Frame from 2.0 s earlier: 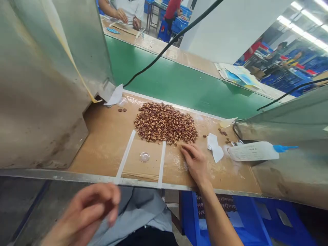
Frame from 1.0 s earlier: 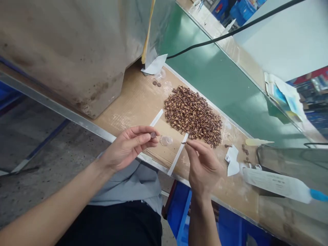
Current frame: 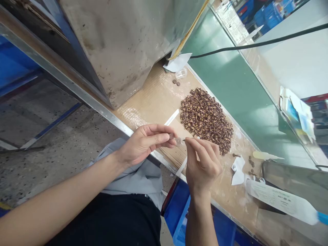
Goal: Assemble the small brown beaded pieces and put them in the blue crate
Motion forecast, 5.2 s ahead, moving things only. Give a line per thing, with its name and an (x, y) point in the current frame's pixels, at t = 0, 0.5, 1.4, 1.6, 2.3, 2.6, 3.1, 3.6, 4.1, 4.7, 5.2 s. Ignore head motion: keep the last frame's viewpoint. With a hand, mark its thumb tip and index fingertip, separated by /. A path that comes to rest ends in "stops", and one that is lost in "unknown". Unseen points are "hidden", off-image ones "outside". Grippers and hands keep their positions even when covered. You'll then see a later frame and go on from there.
small brown round base: (171, 136) (171, 136) (171, 136) (171, 136) (172, 136) (171, 136) (172, 136) (171, 137) (171, 137) (176, 145) (181, 154)
small brown and gold beaded piece: (184, 140) (184, 140) (184, 140) (186, 139) (185, 145) (188, 145) (188, 145) (212, 149) (186, 152) (207, 161) (191, 156)
left hand: (173, 137)/(176, 133) (173, 137)/(176, 133) (173, 136)/(176, 134) (173, 136)/(176, 134) (174, 137)/(176, 134) (173, 137)/(176, 134) (174, 137)/(176, 134) (172, 137)/(173, 133) (173, 136)/(174, 132) (177, 144)/(177, 141) (183, 151)/(179, 150)
right hand: (191, 142)/(186, 141) (191, 141)/(186, 141) (189, 140)/(188, 140) (191, 140)/(190, 139) (191, 147)/(188, 145) (194, 146)/(192, 145) (193, 146)/(192, 145) (212, 151)/(218, 151) (192, 154)/(189, 153) (209, 164)/(221, 164) (196, 155)/(199, 154)

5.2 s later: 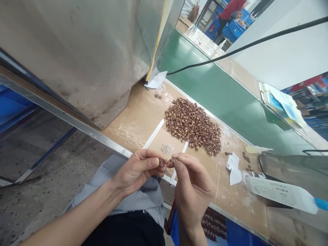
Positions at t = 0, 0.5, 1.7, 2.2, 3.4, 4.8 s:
small brown round base: (161, 163) (162, 162) (164, 163) (168, 165) (197, 165) (191, 184)
small brown and gold beaded piece: (171, 163) (168, 163) (169, 165) (172, 162) (199, 167) (194, 187)
left hand: (161, 159)/(161, 158) (162, 160)/(161, 160) (167, 161)/(163, 161) (162, 155)/(164, 163) (166, 174)/(162, 188) (181, 186)/(185, 182)
right hand: (176, 161)/(177, 159) (173, 162)/(174, 160) (173, 166)/(173, 166) (175, 164)/(175, 163) (201, 169)/(200, 165) (197, 190)/(203, 189)

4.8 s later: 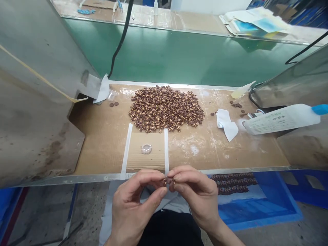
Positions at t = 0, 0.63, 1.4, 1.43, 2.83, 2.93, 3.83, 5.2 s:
right hand: (173, 185)/(175, 182) (175, 183)/(179, 179) (175, 183)/(180, 181) (175, 183)/(180, 182) (249, 182)/(254, 182) (248, 182)/(254, 183) (261, 177)/(264, 188) unknown

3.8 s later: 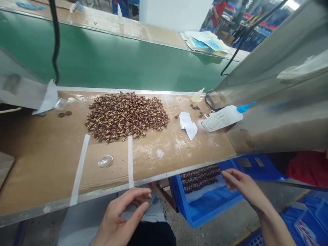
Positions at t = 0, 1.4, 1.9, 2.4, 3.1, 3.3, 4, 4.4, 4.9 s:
small brown round base: hidden hidden hidden hidden (75, 198) (80, 201) (86, 204) hidden hidden
small brown and gold beaded piece: hidden hidden hidden hidden (90, 193) (82, 201) (88, 204) (84, 207) (102, 189)
left hand: (145, 200)/(149, 194) outside unknown

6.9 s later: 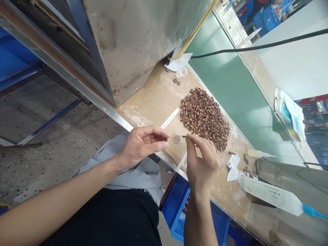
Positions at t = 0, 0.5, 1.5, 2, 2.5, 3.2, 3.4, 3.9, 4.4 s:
small brown and gold beaded piece: (184, 137) (186, 137) (185, 134) (187, 135) (195, 146) (189, 154) (189, 155) (186, 154) (185, 153)
left hand: (170, 147)/(169, 138) (170, 146)/(170, 139) (171, 145)/(169, 139) (172, 145)/(169, 138) (177, 148)/(177, 144) (185, 150)/(182, 151) (186, 150)/(179, 152) stops
right hand: (191, 138)/(186, 137) (191, 138)/(187, 138) (191, 136)/(186, 133) (194, 137)/(190, 135) (200, 150)/(200, 148) (195, 154)/(194, 151) (194, 153)/(196, 151) (191, 154)/(191, 151) (189, 155)/(190, 153)

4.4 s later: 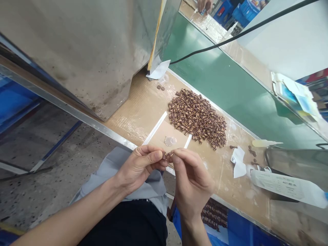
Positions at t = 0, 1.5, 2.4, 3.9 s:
small brown round base: (164, 155) (168, 157) (168, 161) (202, 159)
small brown and gold beaded piece: (169, 156) (171, 157) (172, 160) (204, 161)
left hand: (165, 153)/(163, 156) (171, 154)/(164, 156) (166, 161)/(167, 173) (173, 166)/(172, 174)
right hand: (175, 157)/(174, 155) (175, 160)/(174, 158) (176, 163)/(177, 162) (209, 165)/(204, 159)

